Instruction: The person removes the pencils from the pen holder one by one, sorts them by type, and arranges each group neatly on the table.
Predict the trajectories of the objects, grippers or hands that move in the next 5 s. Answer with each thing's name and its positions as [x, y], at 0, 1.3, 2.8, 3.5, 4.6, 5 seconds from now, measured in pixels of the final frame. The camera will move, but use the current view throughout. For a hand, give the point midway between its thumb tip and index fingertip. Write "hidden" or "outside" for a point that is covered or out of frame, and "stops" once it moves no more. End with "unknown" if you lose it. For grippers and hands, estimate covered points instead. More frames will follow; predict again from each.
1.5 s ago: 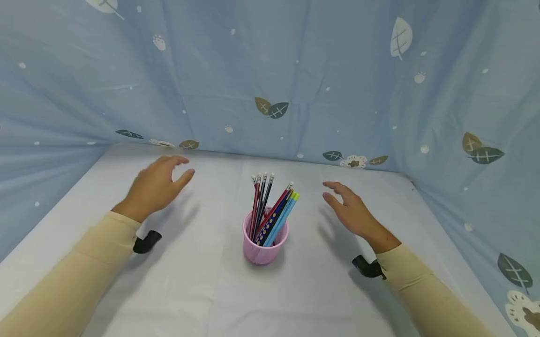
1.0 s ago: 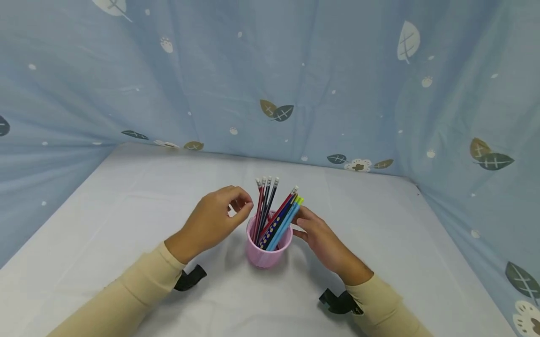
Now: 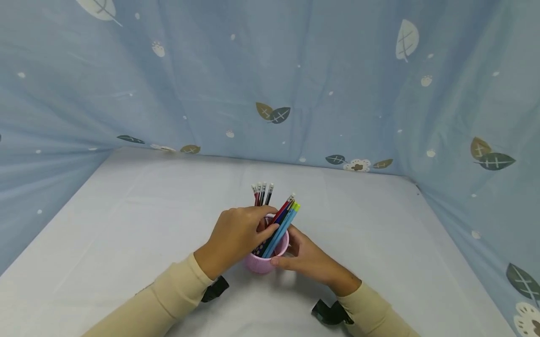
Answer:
red striped pencil with white eraser: [278, 214] [280, 221] [269, 214] [253, 187] [225, 175] [230, 192]
left hand: [275, 224] [276, 227] [271, 212] [251, 185] [218, 157] [226, 166]

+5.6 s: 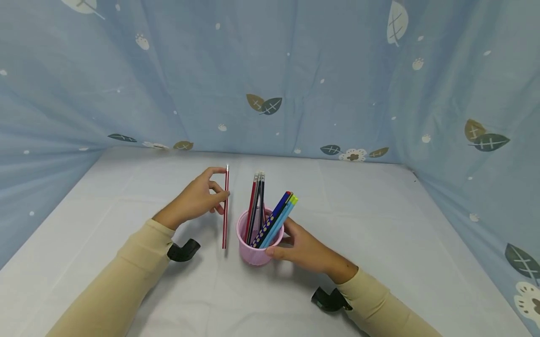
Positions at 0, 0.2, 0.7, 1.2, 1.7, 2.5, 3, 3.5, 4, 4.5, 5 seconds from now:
red striped pencil with white eraser: [226, 207] [222, 212] [214, 222] stops
left hand: [224, 181] [223, 186] [218, 200] [218, 201] [219, 190] [256, 184] [257, 194] [257, 202] stops

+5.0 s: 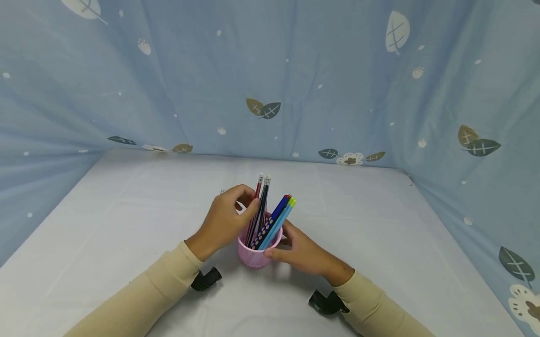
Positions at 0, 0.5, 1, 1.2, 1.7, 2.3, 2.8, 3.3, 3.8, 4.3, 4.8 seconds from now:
red striped pencil with white eraser: [255, 208] [252, 202] [237, 188] [223, 179] [225, 192] [224, 210] [220, 219] [217, 227] stops
left hand: [256, 202] [254, 195] [234, 175] [220, 167] [228, 173] [227, 186] [224, 198] [223, 205] [218, 207] [220, 202] [243, 190]

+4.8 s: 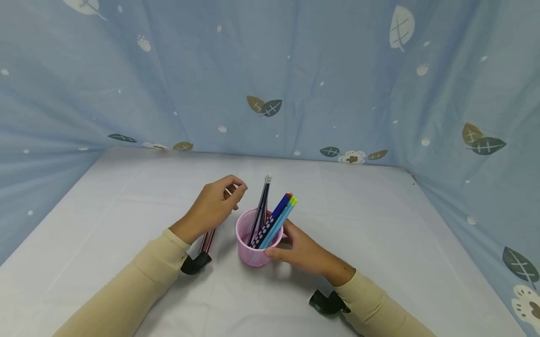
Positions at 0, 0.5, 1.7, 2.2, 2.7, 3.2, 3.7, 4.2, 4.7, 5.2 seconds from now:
dark navy striped pencil with white eraser: [259, 211] [259, 211] [258, 211] [257, 211] [256, 210] [257, 210] [257, 210] [256, 210] [256, 208] [251, 199]
left hand: [244, 189] [258, 202] [261, 211] [260, 209] [259, 207] [259, 208] [260, 207] [260, 207] [259, 206] [253, 196]

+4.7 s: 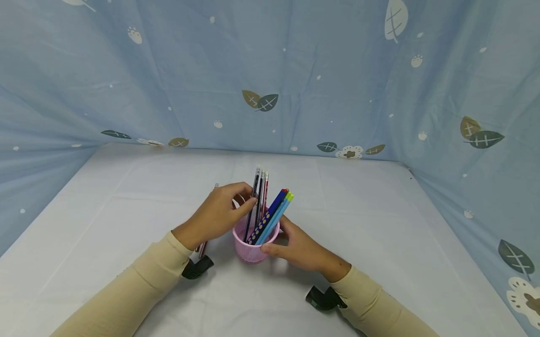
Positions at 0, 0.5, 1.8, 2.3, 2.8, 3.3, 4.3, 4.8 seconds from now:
dark navy striped pencil with white eraser: [252, 204] [246, 195] [222, 171] [212, 165] [219, 188] [215, 213] [214, 213] [210, 215]
left hand: [254, 202] [248, 192] [221, 161] [211, 153] [221, 171] [221, 197] [217, 199] [214, 199]

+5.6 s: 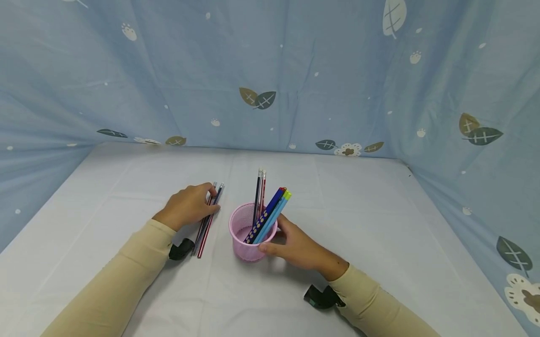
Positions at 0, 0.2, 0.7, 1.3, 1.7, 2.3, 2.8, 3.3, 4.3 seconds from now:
left hand: [213, 204] [213, 202] [213, 201] [212, 200] [214, 195] [231, 189] [241, 194] [252, 198] [256, 208]

